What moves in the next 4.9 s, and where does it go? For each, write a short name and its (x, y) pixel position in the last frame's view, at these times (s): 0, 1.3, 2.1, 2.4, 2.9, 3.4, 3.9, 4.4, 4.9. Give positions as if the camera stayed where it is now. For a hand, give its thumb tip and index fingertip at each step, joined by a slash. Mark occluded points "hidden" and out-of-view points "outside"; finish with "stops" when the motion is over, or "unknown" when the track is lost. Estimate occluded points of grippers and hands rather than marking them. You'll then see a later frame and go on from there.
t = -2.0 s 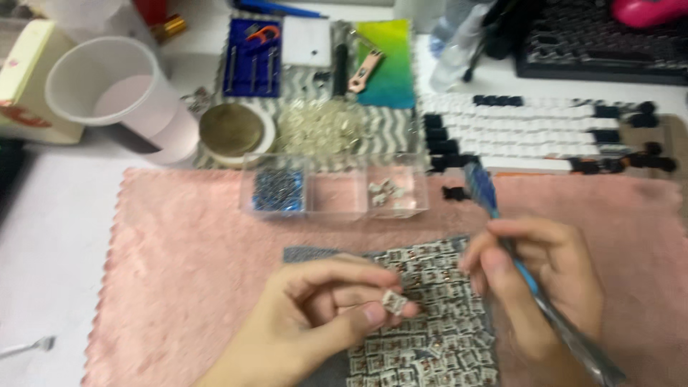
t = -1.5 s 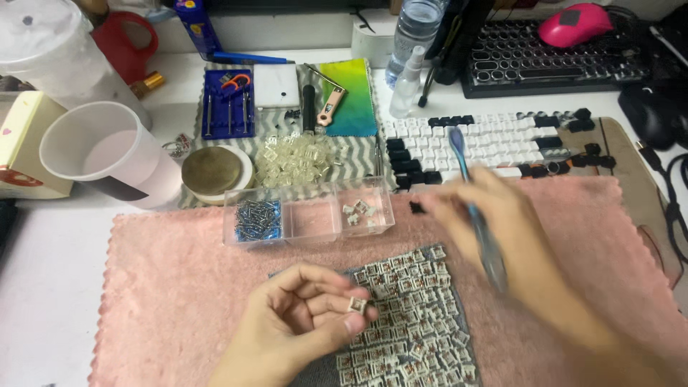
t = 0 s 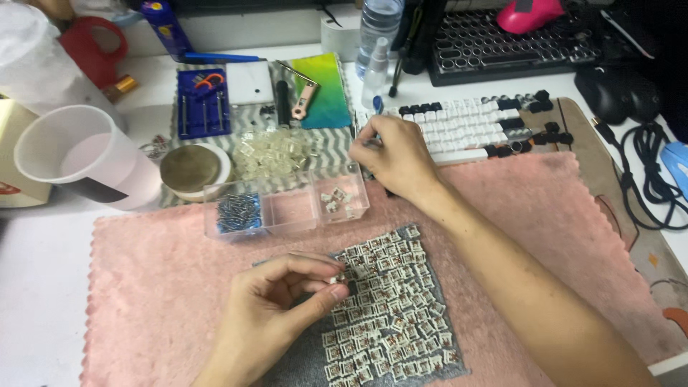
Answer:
blue toothbrush: (378, 106) (386, 138) (437, 280) (437, 284) (428, 289) (419, 290) (421, 287) (416, 291) (415, 290)
small thin metal screwdriver: (356, 131) (349, 144) (384, 288) (385, 290) (379, 290) stops
left hand: (341, 294)/(335, 279) (342, 297)/(339, 264) (342, 304)/(331, 250) (346, 307)/(335, 252) (344, 302)/(327, 263) (347, 305)/(325, 272) (342, 301)/(321, 268) (343, 301)/(313, 274) (338, 301)/(311, 274)
right hand: (353, 148)/(360, 150) (356, 138)/(353, 137) (406, 301)/(393, 275) (409, 303)/(392, 278) (396, 299)/(382, 282) (384, 298)/(381, 294) (388, 301)/(384, 291) (385, 303)/(382, 292) (382, 297)/(377, 292)

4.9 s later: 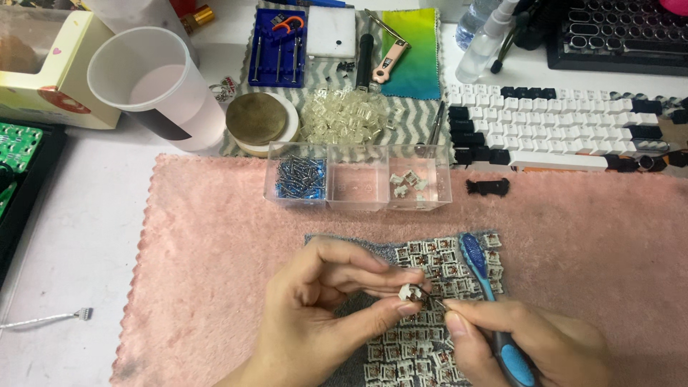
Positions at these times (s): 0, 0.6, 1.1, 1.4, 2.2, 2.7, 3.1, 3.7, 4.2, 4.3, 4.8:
blue toothbrush: (495, 320) (491, 325) (485, 324) (542, 308) (496, 131) (586, 303) (528, 327) (530, 323) (485, 330) (500, 324) (492, 331)
white keyboard switch housing: (411, 292) (410, 292) (410, 285) (398, 264) (398, 273) (415, 289) (417, 286) (419, 290) hidden hidden hidden
left hand: (406, 316)/(379, 276) (406, 312)/(372, 276) (410, 307)/(375, 278) (401, 290)/(384, 253) (410, 294)/(387, 281) (413, 303)/(423, 278) (402, 293)/(422, 272) (408, 298)/(430, 277) (417, 309)/(426, 284) (417, 305)/(423, 288) (410, 303)/(409, 284)
right hand: (450, 317)/(445, 309) (448, 325)/(445, 309) (448, 314)/(444, 305) (487, 299)/(481, 289) (463, 120)/(458, 137) (526, 278)/(512, 218) (480, 313)/(460, 257) (494, 309)/(476, 253) (451, 308)/(430, 269) (455, 303)/(431, 269) (451, 311)/(427, 272)

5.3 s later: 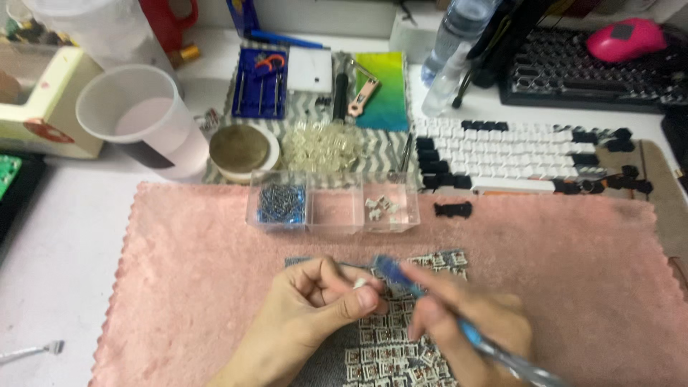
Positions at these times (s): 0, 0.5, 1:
blue toothbrush: (468, 331) (454, 331) (473, 327)
white keyboard switch housing: (360, 284) (355, 285) (374, 308)
left hand: (371, 297)/(343, 303) (375, 307)/(364, 269) (382, 324)/(373, 302)
right hand: (420, 299)/(401, 264) (410, 312)/(385, 279) (427, 306)/(410, 275)

